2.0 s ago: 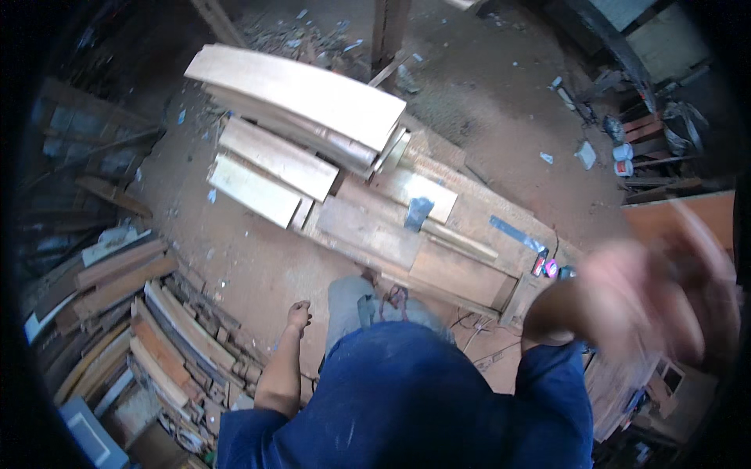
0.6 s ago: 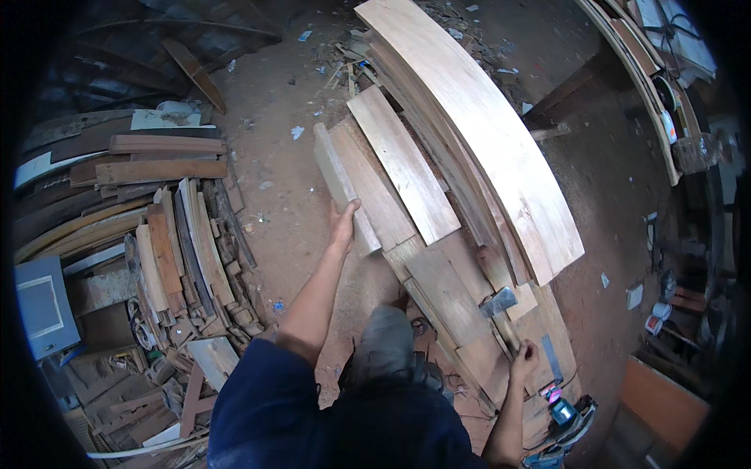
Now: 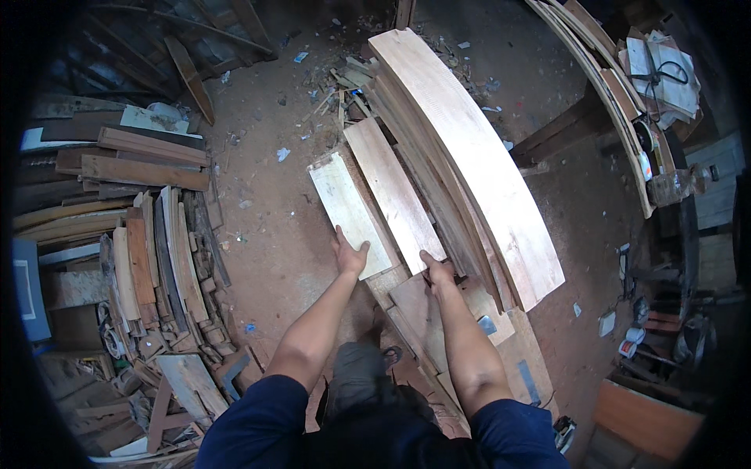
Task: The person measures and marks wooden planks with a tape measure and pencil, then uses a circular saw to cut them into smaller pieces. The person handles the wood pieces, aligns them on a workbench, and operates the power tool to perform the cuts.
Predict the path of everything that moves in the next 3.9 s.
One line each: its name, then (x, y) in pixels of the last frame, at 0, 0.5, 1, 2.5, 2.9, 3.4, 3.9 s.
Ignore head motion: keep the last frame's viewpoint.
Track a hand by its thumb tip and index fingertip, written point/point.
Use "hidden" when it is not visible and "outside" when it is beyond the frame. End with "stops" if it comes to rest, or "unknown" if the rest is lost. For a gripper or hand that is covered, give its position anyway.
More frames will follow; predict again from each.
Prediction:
long pale wooden plank: (394, 193) (412, 271) (453, 362) (486, 420) (474, 394) (455, 372) (491, 416)
short yellowish wooden plank: (349, 215) (334, 196) stops
left hand: (366, 242)/(336, 226) (363, 227)/(405, 221) (406, 292)/(416, 279) (471, 412)/(464, 384) (475, 382)/(467, 358) (441, 359)/(440, 320) (450, 394)/(471, 367)
right hand: (420, 256)/(427, 257) (454, 353)/(455, 338) (484, 423)/(486, 409) (504, 434)/(513, 427) (488, 417)/(493, 414) (486, 425)/(487, 423) (498, 435)/(506, 432)

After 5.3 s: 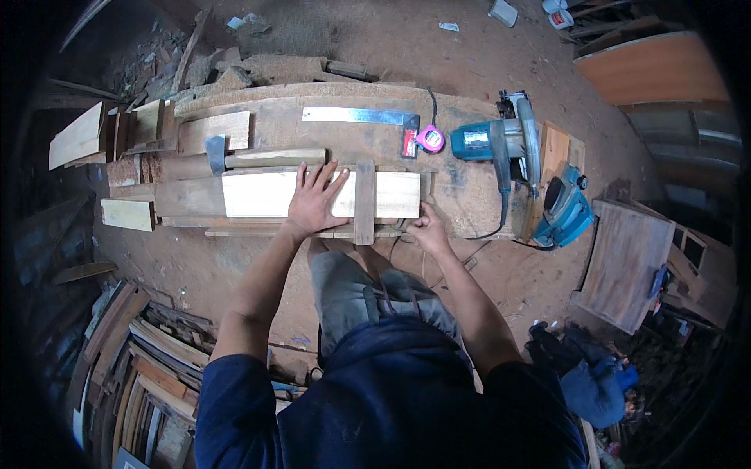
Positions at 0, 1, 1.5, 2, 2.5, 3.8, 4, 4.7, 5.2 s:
teal circular saw: (502, 142) (502, 142) (500, 137) (503, 142) (502, 142) (419, 266) stops
pink tape measure: (432, 140) (432, 140) (432, 140) (394, 130) (349, 128) stops
steel try square with red label: (375, 116) (375, 116) (375, 116) (352, 123) (315, 131) stops
right hand: (403, 228)/(415, 204) (464, 206)/(476, 202) (478, 154)/(497, 139) (376, 139)/(398, 116) (483, 154)/(500, 141) (440, 297)/(441, 286) stops

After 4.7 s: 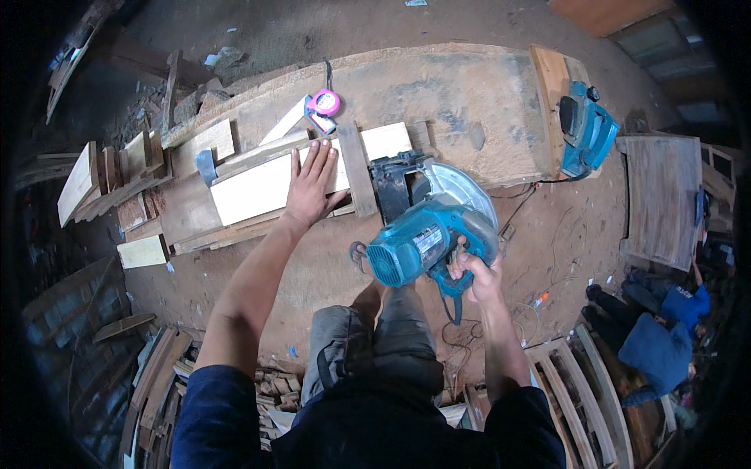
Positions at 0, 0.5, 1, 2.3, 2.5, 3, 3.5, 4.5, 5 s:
long pale wooden plank: (311, 174) (310, 174) (311, 175) (306, 176) (308, 176) (309, 176) (309, 177) (296, 184) (234, 210)
teal circular saw: (432, 230) (434, 225) (432, 226) (425, 195) (425, 189) (420, 173) (420, 160) (410, 104) (483, 71)
left hand: (344, 192)/(332, 150) (347, 193)/(335, 150) (343, 192)/(331, 139) (346, 196)/(333, 142) (347, 197)/(333, 143) (348, 197)/(333, 143) (349, 196)/(336, 144) (343, 201)/(324, 152) (259, 228)/(236, 185)
right hand: (464, 254)/(461, 240) (464, 254)/(464, 239) (462, 253)/(462, 245) (458, 224)/(458, 214) (459, 218)/(458, 207) (458, 199)/(457, 189) (460, 183)/(457, 173) (454, 119)/(448, 106) (474, 91)/(483, 73)

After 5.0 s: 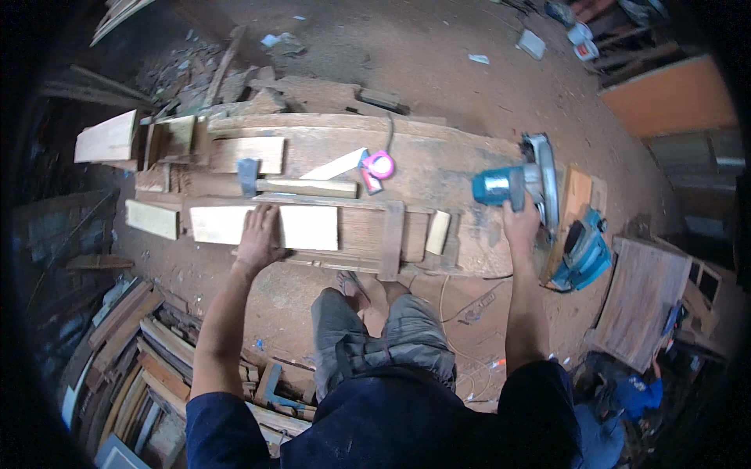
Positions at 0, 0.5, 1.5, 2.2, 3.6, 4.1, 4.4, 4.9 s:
long pale wooden plank: (265, 226) (223, 229) (191, 229) (206, 301) (312, 268) (316, 251) (322, 249) (322, 249)
pink tape measure: (380, 165) (380, 165) (380, 165) (380, 165) (380, 165) (380, 165) (379, 162) (291, 241)
left hand: (283, 249)/(273, 205) (252, 256)/(250, 200) (111, 207)/(126, 179) (143, 248)/(153, 231) (231, 212)/(244, 213) (246, 240)/(249, 233) (222, 253)/(227, 247) (263, 239)/(279, 233)
right hand: (508, 201)/(521, 187) (451, 238)/(461, 232) (252, 253)/(260, 240) (286, 342)/(288, 297) (364, 316)/(375, 275) (364, 213)/(373, 187) (375, 172)/(384, 149) (286, 254)/(301, 231)

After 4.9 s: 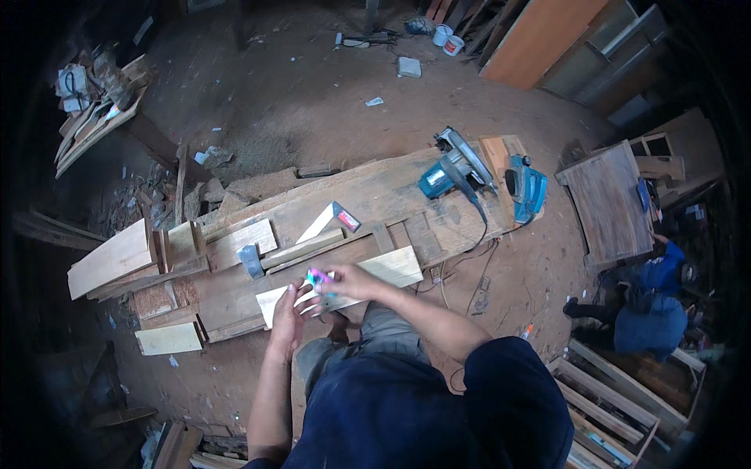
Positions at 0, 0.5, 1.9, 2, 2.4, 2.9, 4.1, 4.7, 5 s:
pink tape measure: (318, 279) (394, 293) (435, 260) (435, 261) (429, 260) (418, 238) (425, 235) stops
left hand: (294, 290)/(303, 284) (376, 282)/(381, 287) (260, 311)/(261, 311) (260, 312)/(261, 311) (259, 313)/(260, 310) (260, 306)/(259, 303) (408, 242)/(409, 233) (403, 240)/(403, 231) (403, 240)/(404, 230)
right hand: (319, 290)/(319, 274) (390, 303)/(384, 276) (434, 269)/(424, 258) (434, 270)/(423, 257) (429, 269)/(417, 254) (418, 250)/(409, 238) unknown

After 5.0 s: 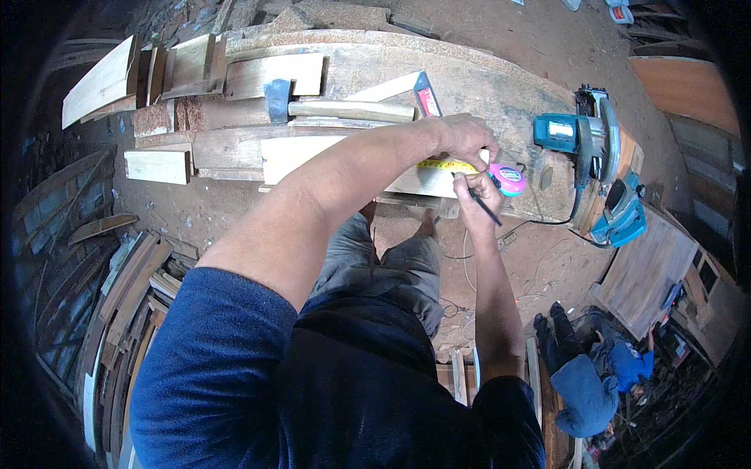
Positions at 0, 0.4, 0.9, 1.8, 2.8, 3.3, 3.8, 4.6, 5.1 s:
long pale wooden plank: (373, 166) (373, 166) (373, 166) (373, 166) (363, 164) (362, 160) (368, 166) (430, 168) (429, 156)
pink tape measure: (508, 178) (509, 177) (509, 177) (519, 120) (476, 103) stops
black pencil: (479, 200) (480, 196) (480, 197) hidden (501, 161) (480, 160) (477, 165) (539, 182) (544, 177)
left hand: (482, 172)/(489, 160) (482, 171)/(491, 160) (482, 171)/(491, 160) (298, 137)/(291, 127) (259, 154)/(259, 151) (253, 147)/(257, 146) (258, 151)/(258, 149) (328, 142)/(327, 138) (329, 132)/(330, 131)
right hand: (457, 177)/(464, 187) (458, 171)/(465, 184) (460, 172)/(466, 185) (523, 119)/(531, 116) (489, 160)/(490, 162) (463, 160)/(467, 161) (452, 172)/(466, 170) (522, 178)/(542, 168) (521, 175)/(542, 164)

